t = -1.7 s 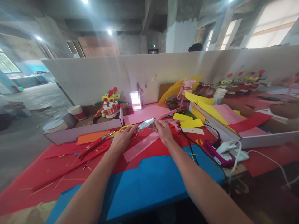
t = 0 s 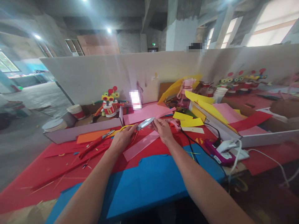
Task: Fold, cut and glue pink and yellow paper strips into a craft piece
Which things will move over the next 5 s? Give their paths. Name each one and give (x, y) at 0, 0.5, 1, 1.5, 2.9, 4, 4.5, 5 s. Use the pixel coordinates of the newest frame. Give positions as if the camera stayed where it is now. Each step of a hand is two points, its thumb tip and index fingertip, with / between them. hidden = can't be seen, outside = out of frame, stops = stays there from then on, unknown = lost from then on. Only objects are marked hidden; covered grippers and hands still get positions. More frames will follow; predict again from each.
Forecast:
right hand: (154, 119)/(153, 123) (156, 116)/(157, 120) (155, 117)/(155, 121) (155, 117)/(154, 121) (155, 117)/(155, 120) (156, 117)/(156, 120) (158, 115)/(159, 118) (157, 116)/(158, 118)

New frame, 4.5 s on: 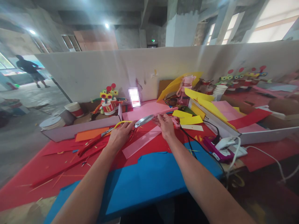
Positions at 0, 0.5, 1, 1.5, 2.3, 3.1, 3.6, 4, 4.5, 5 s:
right hand: (157, 113)/(158, 116) (156, 114)/(157, 116) (154, 115)/(155, 118) (154, 115)/(154, 118) (154, 116)/(155, 118) (152, 117)/(153, 119) (152, 116)/(153, 118) (156, 114)/(156, 117) (154, 115)/(155, 118) (154, 116)/(154, 118)

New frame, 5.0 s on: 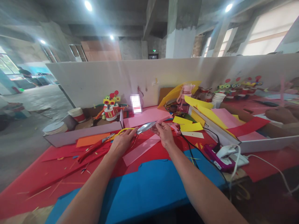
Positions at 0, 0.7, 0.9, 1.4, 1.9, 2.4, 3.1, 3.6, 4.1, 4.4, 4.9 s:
long narrow pink paper strip: (149, 129) (148, 129) (148, 129) (148, 130) (148, 128) (156, 134) (158, 130) (150, 124) (177, 107) (184, 110) (184, 108)
left hand: (133, 136)/(138, 128) (133, 136)/(138, 128) (133, 136)/(138, 128) (133, 136)/(138, 128) (130, 135)/(135, 126) (141, 137)/(141, 133) (144, 143)/(142, 134) (142, 138)/(137, 131) (136, 139)/(138, 131) (133, 140)/(137, 131) (134, 139)/(138, 131)
right hand: (155, 122)/(156, 125) (156, 122)/(156, 125) (156, 122)/(157, 125) (154, 124)/(154, 125) (158, 121)/(159, 124) (169, 117)/(169, 120) (171, 117)/(169, 119) (151, 125)/(151, 128) (161, 119)/(160, 122) (163, 117)/(165, 120) (162, 118)/(163, 120)

